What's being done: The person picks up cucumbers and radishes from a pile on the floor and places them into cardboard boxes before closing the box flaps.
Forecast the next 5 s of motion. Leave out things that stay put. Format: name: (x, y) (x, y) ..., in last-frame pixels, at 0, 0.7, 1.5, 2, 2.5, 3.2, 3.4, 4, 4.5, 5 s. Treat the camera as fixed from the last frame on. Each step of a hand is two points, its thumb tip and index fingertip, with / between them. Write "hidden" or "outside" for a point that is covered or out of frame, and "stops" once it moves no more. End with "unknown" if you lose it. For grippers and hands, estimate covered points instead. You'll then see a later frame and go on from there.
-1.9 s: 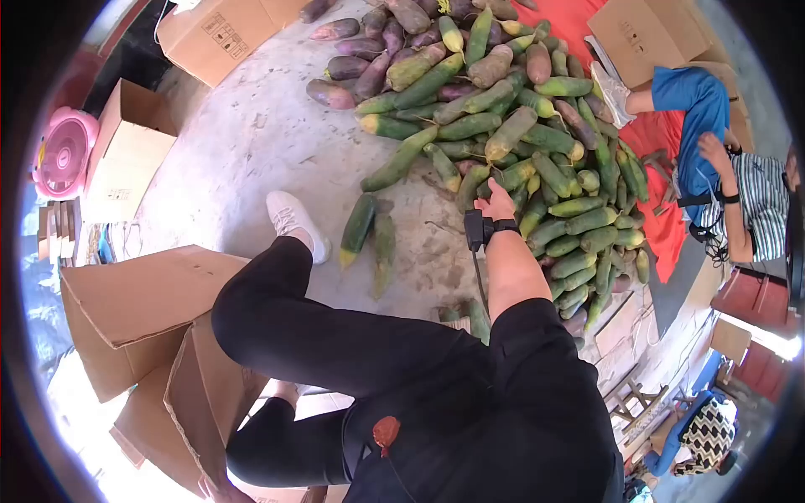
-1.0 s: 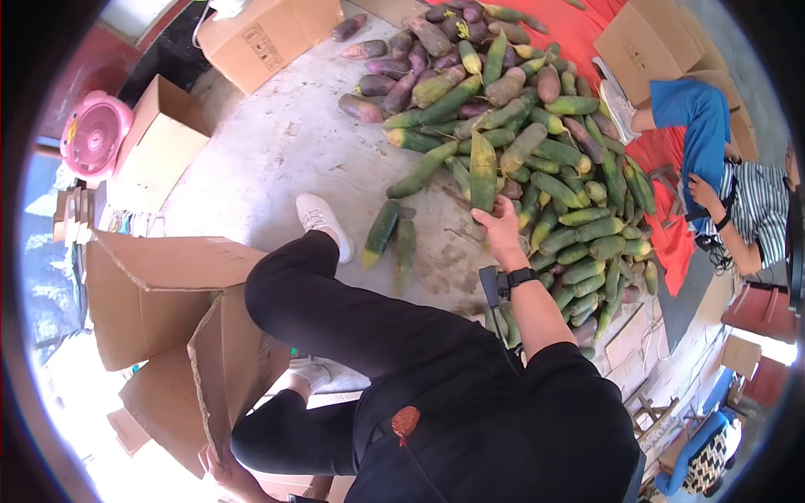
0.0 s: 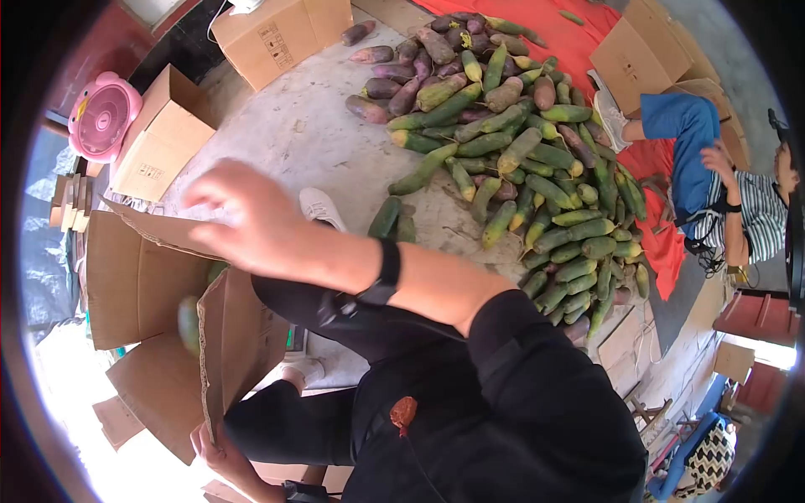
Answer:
green radish with yellow tip: (498, 224) (497, 225) (497, 230) (498, 235) (435, 148) (417, 159) (429, 164) (300, 128) hidden hidden
large open cardboard box of radishes: (186, 321) (193, 302) (191, 296) (189, 291) (175, 325) (177, 334) (183, 324) (177, 339) (186, 325) (192, 317)
right hand: (202, 230)/(198, 207) (509, 209)/(515, 198) unknown

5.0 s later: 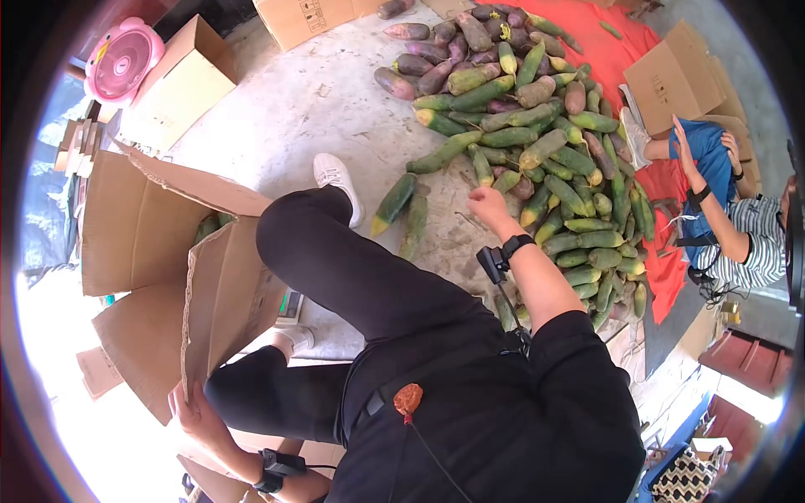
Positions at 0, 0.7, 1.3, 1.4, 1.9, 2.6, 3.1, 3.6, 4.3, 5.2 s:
curved dull green radish: (504, 184) (500, 191) (495, 194) (497, 193) (375, 86) (136, 235) (397, 133) (467, 209) hidden hidden
left hand: (193, 386)/(185, 380) (192, 389)/(184, 383) (191, 389)/(185, 384) (193, 385)/(187, 381) (201, 388)/(195, 381) (198, 384)/(191, 381) (187, 401)/(157, 395) (183, 407)/(157, 400) (181, 407)/(159, 400) (182, 396)/(162, 384)
right hand: (467, 202)/(469, 196) (507, 178)/(517, 184) (499, 185)/(517, 182) (499, 189)/(517, 186) (419, 81)/(422, 48) (131, 172)/(129, 113) (419, 131)/(427, 105) (473, 203)/(488, 190) unknown

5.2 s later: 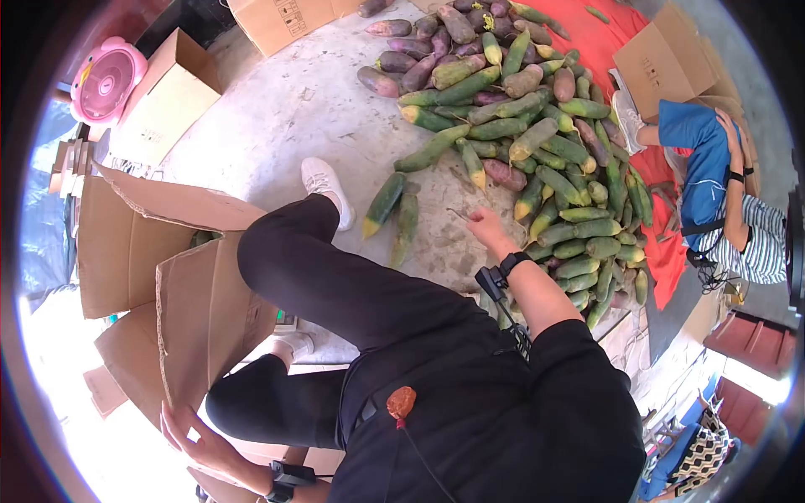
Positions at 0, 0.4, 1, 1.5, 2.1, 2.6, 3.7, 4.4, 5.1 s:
pale brownish-green radish: (533, 138) (533, 138) (533, 138) (535, 138) (494, 221) (473, 202) hidden hidden hidden
left hand: (182, 412)/(163, 402) (180, 413)/(161, 405) (178, 396)/(156, 401) (178, 398)/(156, 399) (177, 415)/(155, 411) (183, 431)/(161, 430) (205, 451)/(183, 458) (218, 483)/(207, 493) (252, 501)/outside
right hand: (469, 223)/(472, 216) (495, 189)/(497, 186) (504, 161)/(510, 163) (520, 164)/(521, 164) (505, 216)/(508, 218) (487, 200)/(488, 202) (114, 235)/(112, 220) (131, 241)/(127, 233) (136, 236)/(134, 230)

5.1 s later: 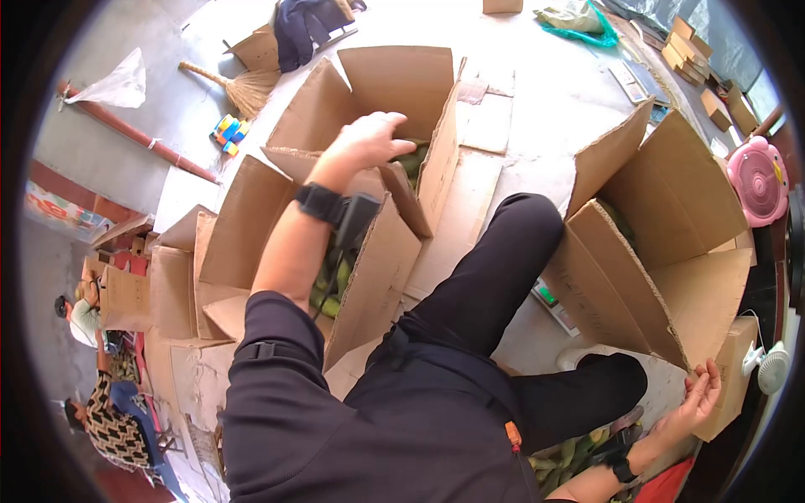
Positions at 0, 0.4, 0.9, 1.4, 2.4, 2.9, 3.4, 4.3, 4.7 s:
open cardboard box of radishes: (321, 270) (321, 270) (309, 266) (287, 297) (280, 350) stops
open cardboard box of radishes: (384, 126) (384, 126) (384, 126) (384, 126) (384, 126) (384, 126) (388, 134) (371, 135) (340, 191)
empty cardboard box: (179, 279) (179, 279) (179, 279) (179, 279) (197, 286) (212, 266) (250, 184) (232, 158) (232, 158)
left hand: (410, 146)/(400, 119) (245, 210)/(222, 190) (246, 222)/(232, 216) (217, 264)/(215, 258) (190, 286)/(178, 288) (188, 231)/(184, 229) (241, 140)/(240, 128) (290, 145)/(278, 145) (244, 204)/(237, 205)
right hand: (707, 378)/(710, 364) (610, 315)/(611, 300) (359, 297)/(356, 293) (320, 356)/(324, 350) (337, 301)/(335, 302) (406, 224)/(407, 220) (443, 182)/(439, 164) (423, 171)/(426, 169) (355, 271)/(358, 267)

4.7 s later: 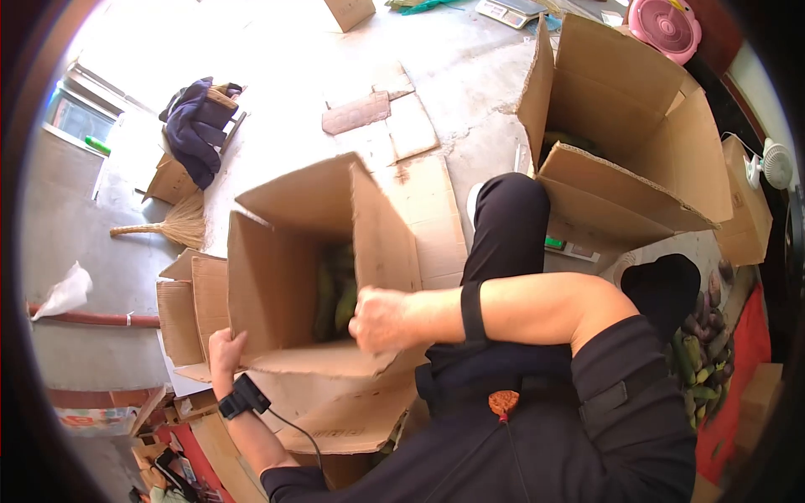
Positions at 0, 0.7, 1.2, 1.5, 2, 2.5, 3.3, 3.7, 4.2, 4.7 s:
large open cardboard box of radishes: (616, 138) (616, 138) (616, 138) (614, 138) (593, 118) (471, 95) (315, 219) stops
open cardboard box of radishes: (321, 270) (317, 348) stops
empty cardboard box: (195, 314) (195, 314) (195, 314) (195, 314) (195, 314) (195, 314) (195, 314) (164, 290) (154, 164) outside
left hand: (244, 334)/(239, 339) (223, 321)/(220, 323) (526, 69)/(492, 82) (552, 95)/(517, 90) (505, 64)/(482, 64) (346, 81)/(339, 90) (198, 292)/(184, 287) (212, 313)/(204, 316) (156, 217)/(147, 220) unknown
right hand: (383, 337)/(383, 332) (472, 315)/(486, 297) (737, 161)/(743, 180) (712, 164)/(714, 183) (695, 107)/(686, 112) (568, 29)/(564, 37) (376, 176)/(393, 190) (454, 141)/(465, 158) (454, 146)/(464, 165) (391, 161)/(384, 171)

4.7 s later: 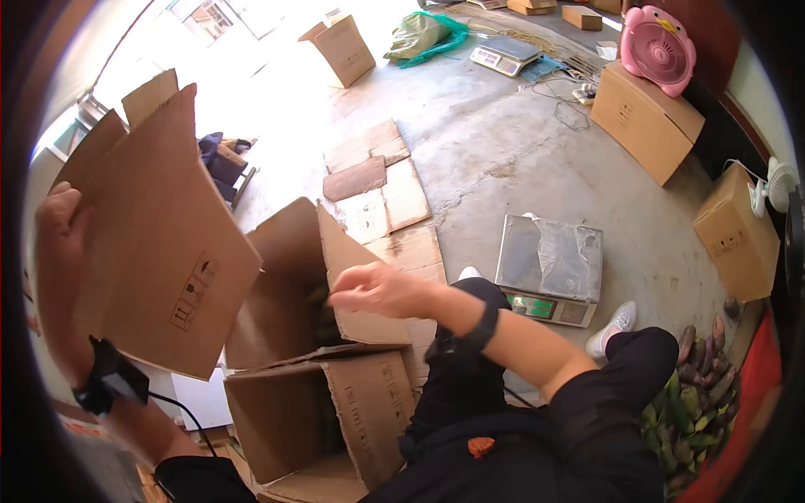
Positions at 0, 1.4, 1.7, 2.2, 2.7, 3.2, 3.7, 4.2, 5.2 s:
mottled green radish: hidden hidden hidden hidden hidden (591, 401) (591, 401) (600, 407) (700, 302)
empty cardboard box: (151, 233) (674, 245) (657, 251) (662, 277) (660, 302) (636, 273) (637, 272) (638, 280) (656, 266)
left hand: (73, 206)/(68, 200) (593, 296)/(607, 289) (571, 305)/(583, 300) (585, 291)/(590, 284) (603, 303)/(605, 283) (573, 272)/(567, 240) (573, 276)/(566, 242) (572, 282)/(567, 252) (578, 328)/(591, 319)
right hand: (334, 300)/(334, 301) (569, 308)/(570, 302) (536, 308)/(539, 301) (564, 315)/(561, 312) (697, 384)/(694, 378) (589, 433)/(583, 436) (604, 398)/(606, 409) (612, 407)/(612, 410) (701, 324)/(724, 299)

